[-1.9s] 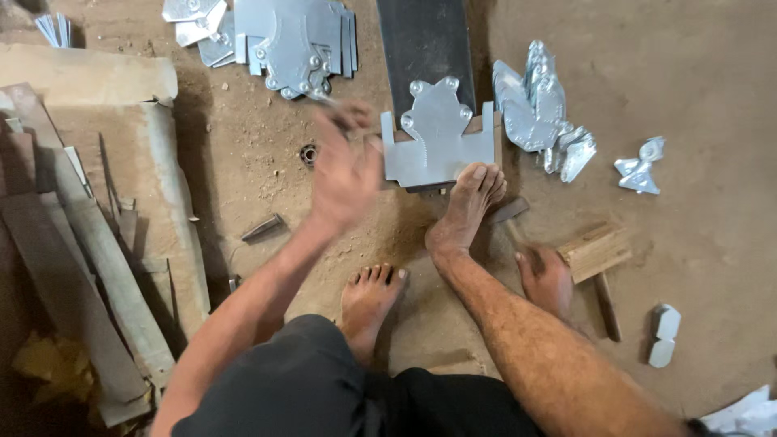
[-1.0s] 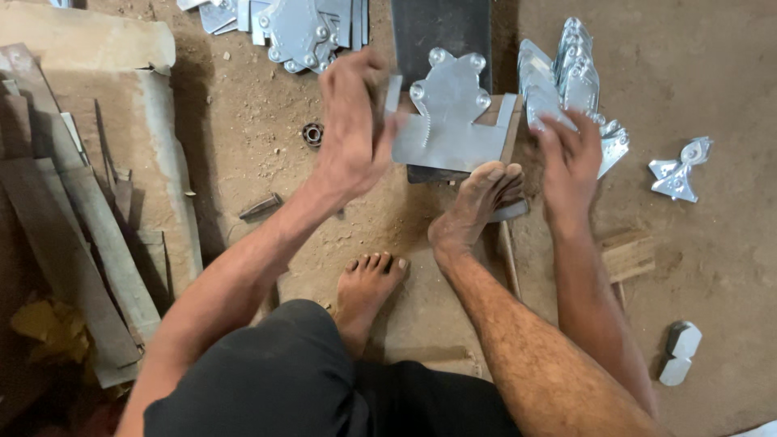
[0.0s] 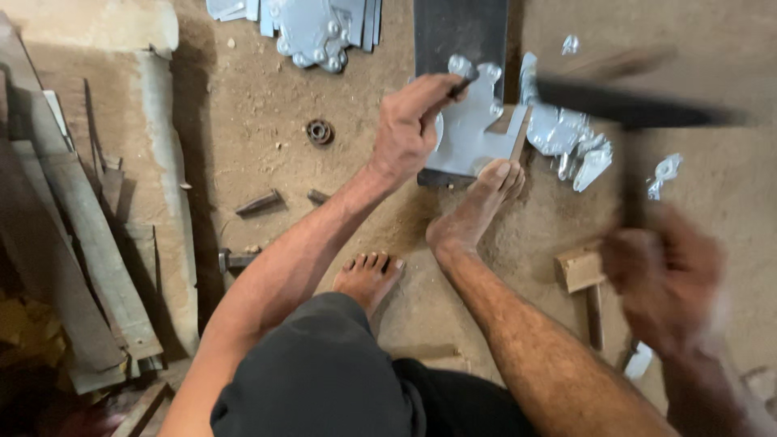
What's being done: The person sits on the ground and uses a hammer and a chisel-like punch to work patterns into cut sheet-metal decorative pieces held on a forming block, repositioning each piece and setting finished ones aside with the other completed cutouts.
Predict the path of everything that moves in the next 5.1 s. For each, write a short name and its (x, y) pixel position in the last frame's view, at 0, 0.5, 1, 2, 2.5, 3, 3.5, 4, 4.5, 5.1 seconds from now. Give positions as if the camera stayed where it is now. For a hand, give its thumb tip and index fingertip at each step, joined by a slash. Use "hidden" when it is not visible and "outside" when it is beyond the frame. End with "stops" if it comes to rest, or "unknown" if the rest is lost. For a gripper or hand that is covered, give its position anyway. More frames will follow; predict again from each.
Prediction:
decorative sheet-metal cutout: (467, 126) (467, 126) (467, 126) (467, 126) (467, 126) (467, 126) (469, 136) (461, 142) stops
steel hammer with wooden handle: (634, 158) (735, 130) (711, 139) (651, 178) (583, 170) (544, 164) (501, 243) (501, 243) (501, 243) (540, 237)
slim steel punch: (456, 87) (460, 84) (462, 91) (465, 113) (466, 123) (458, 136) (419, 135) (394, 153) (351, 86) (484, 108)
brown rectangular backing sheet: (505, 121) (505, 121) (505, 121) (505, 121) (505, 121) (505, 121) (505, 121) (503, 133) (519, 139) (519, 139)
left hand: (434, 102)/(459, 82) (437, 100)/(465, 81) (431, 108)/(459, 96) (436, 125)/(462, 112) (434, 129)/(463, 121) (423, 141)/(461, 133) (415, 177)/(411, 113) (407, 186)/(398, 134) (385, 107)/(375, 84) (458, 114)/(482, 111)
right hand: (619, 228)/(601, 232) (690, 236)/(653, 253) (669, 211)/(645, 246) (597, 224)/(589, 227) (578, 209)/(579, 230) (566, 228)/(567, 233) (529, 188)/(542, 168) (481, 113)/(488, 101) (526, 163)/(528, 163) (529, 245)/(530, 246)

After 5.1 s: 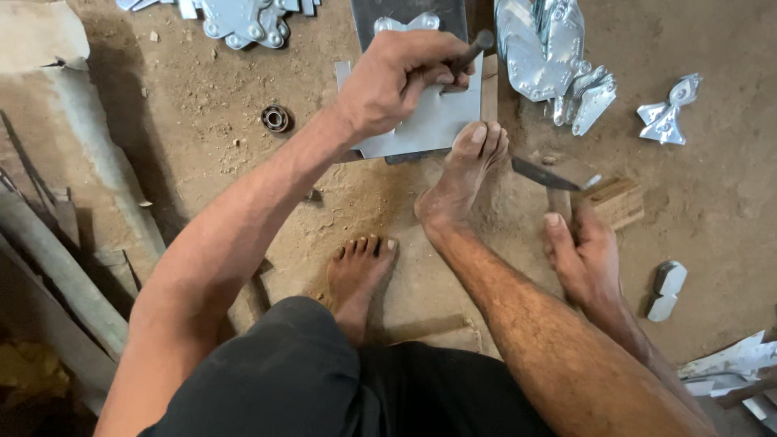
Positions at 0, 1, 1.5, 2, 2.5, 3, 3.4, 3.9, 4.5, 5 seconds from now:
steel hammer with wooden handle: (560, 204) (569, 114) (612, 125) (654, 147) (690, 154) (692, 157) (575, 129) (624, 163) (564, 140) (549, 165)
slim steel punch: (467, 57) (469, 60) (475, 61) (472, 68) (471, 74) (470, 81) (465, 79) (468, 96) (465, 98) (450, 12)
left hand: (437, 70)/(464, 61) (423, 68)/(470, 54) (427, 67)/(472, 53) (421, 75)/(471, 62) (422, 76)/(469, 68) (421, 82)/(476, 70) (428, 83)/(471, 74) (429, 92)/(474, 81) (431, 97)/(470, 89) (427, 37)/(450, 28)
right hand: (547, 215)/(548, 216) (608, 155)/(591, 183) (648, 150)/(594, 174) (607, 171)/(561, 172) (607, 168)/(580, 173) (633, 179)/(602, 177) (601, 175)/(581, 193) (637, 192)/(599, 192) (587, 184)/(561, 218) (540, 193)/(525, 228)

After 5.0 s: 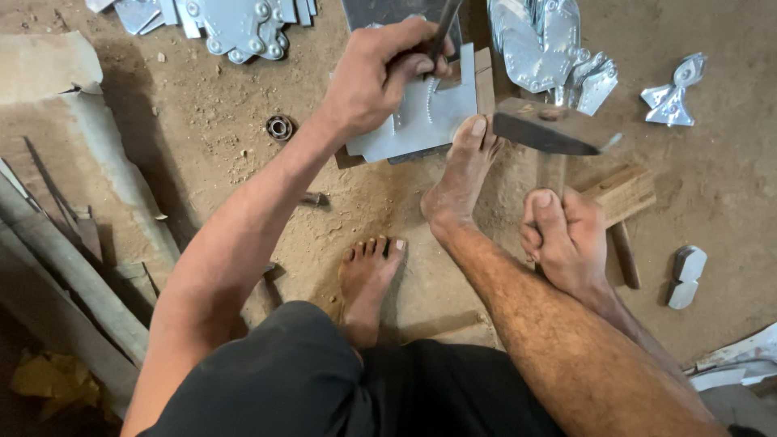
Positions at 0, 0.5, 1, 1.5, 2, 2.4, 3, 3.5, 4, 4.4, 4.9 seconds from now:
decorative sheet-metal cutout: (415, 100) (415, 100) (415, 100) (415, 100) (415, 100) (415, 100) (415, 100) (400, 46) (405, 78) (420, 92) (426, 60)
steel hammer with wooden handle: (551, 168) (728, 163) (735, 150) (681, 132) (556, 126) (546, 134) (531, 192) (523, 188) (535, 197) stops
slim steel punch: (442, 32) (450, 50) (455, 63) (460, 77) (459, 90) (456, 93) (366, 53) (278, 15) (261, 96) (308, 84) (312, 79)
brown rectangular backing sheet: (483, 80) (483, 80) (483, 80) (483, 80) (483, 80) (483, 80) (483, 80) (483, 80) (483, 80) (427, 116) (430, 96)
left hand: (422, 56)/(443, 46) (412, 66)/(449, 48) (416, 74)/(451, 55) (416, 85)/(463, 66) (416, 94)/(463, 80) (424, 104)/(461, 92) (407, 1)/(410, 17) (328, 18)/outside (324, 115)/(296, 103) (364, 115)/(327, 113) (367, 92)/(330, 102)
right hand: (544, 195)/(533, 231) (693, 196)/(623, 223) (657, 192)/(607, 206) (560, 160)/(560, 189) (594, 163)/(560, 199) (586, 164)/(560, 200) (528, 209)/(545, 217) (528, 187)/(537, 179) (466, 52)/(477, 28) (478, 81)/(486, 44) (476, 30)/outside

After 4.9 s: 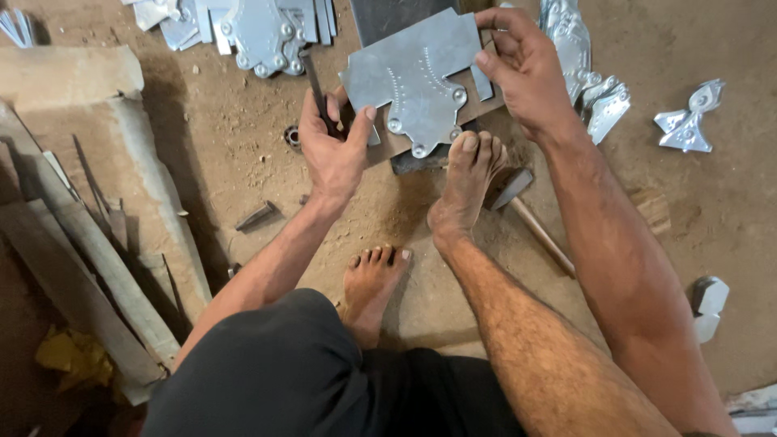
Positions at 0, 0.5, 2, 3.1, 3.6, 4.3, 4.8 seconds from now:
steel hammer with wooden handle: (529, 218) (529, 218) (570, 134) (572, 144) (571, 144) (666, 156) (733, 184)
slim steel punch: (318, 95) (307, 43) (476, 100) (482, 110) (480, 111) (482, 95) (486, 97)
brown rectangular backing sheet: (425, 115) (482, 103) stops
left hand: (370, 109)/(334, 117) (337, 66)/(329, 40) (447, 109)/(485, 87) (447, 114)/(487, 95) (449, 114)/(487, 99) (447, 110)/(483, 88) (442, 113)/(486, 93)
right hand: (476, 55)/(474, 19) (532, 161)/(545, 149) (627, 157)/(587, 178) (579, 169)/(573, 191) (574, 191)/(571, 205) (650, 192)/(608, 209) (672, 210)/(610, 218)

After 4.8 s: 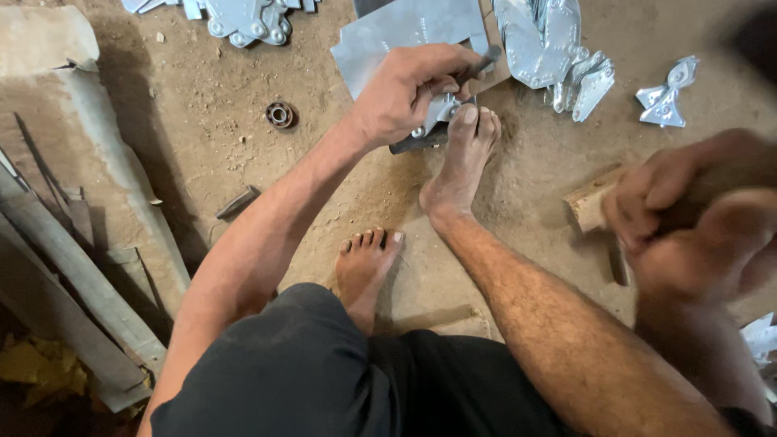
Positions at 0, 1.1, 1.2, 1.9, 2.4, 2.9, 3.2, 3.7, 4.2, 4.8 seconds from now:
steel hammer with wooden handle: (747, 152) (663, 142) (651, 144) (502, 103) (598, 136) (646, 133) (642, 147) (607, 129) (652, 130) (662, 145)
slim steel punch: (477, 67) (423, 79) (425, 80) (418, 86) (427, 84) (426, 85) (427, 86) (428, 87) (419, 73) (429, 86)
left hand: (431, 85)/(478, 63) (401, 91)/(420, 66) (399, 94)/(422, 69) (404, 92)/(422, 73) (404, 98)/(426, 76) (405, 100)/(426, 79) (407, 100)/(425, 78) (405, 103)/(426, 82) (406, 87)/(421, 64) (409, 99)/(428, 78)
right hand: (678, 180)/(611, 190) (587, 180)/(562, 191) (556, 163)/(542, 174) (520, 135)/(513, 151) (527, 146)/(508, 142) (575, 135)/(531, 158) (543, 159)/(529, 157) (525, 141)/(523, 170) (614, 181)/(580, 215) (598, 189)/(565, 211)

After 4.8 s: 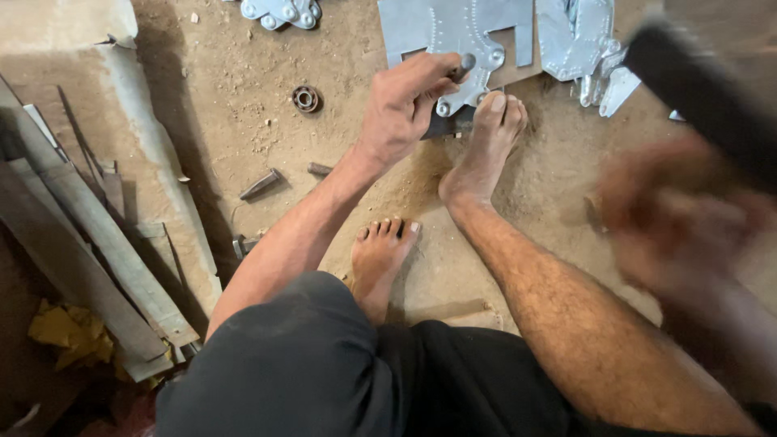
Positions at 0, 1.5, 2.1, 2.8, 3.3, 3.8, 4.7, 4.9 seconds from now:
decorative sheet-metal cutout: (456, 34) (458, 29) outside outside outside outside outside outside
steel hammer with wooden handle: (704, 134) (509, 205) stops
slim steel punch: (460, 69) (377, 189) stops
wooden mallet: hidden (621, 208) outside outside outside (613, 12) outside outside
left hand: (436, 85)/(459, 62) (393, 96)/(399, 59) outside outside outside outside outside outside
right hand: (635, 176)/(596, 199) (607, 228)/(627, 232) (568, 101)/(582, 73) (510, 52)/outside (570, 110)/(579, 74) (562, 138)/(563, 118) (508, 78)/(525, 41) (503, 76)/(520, 44)

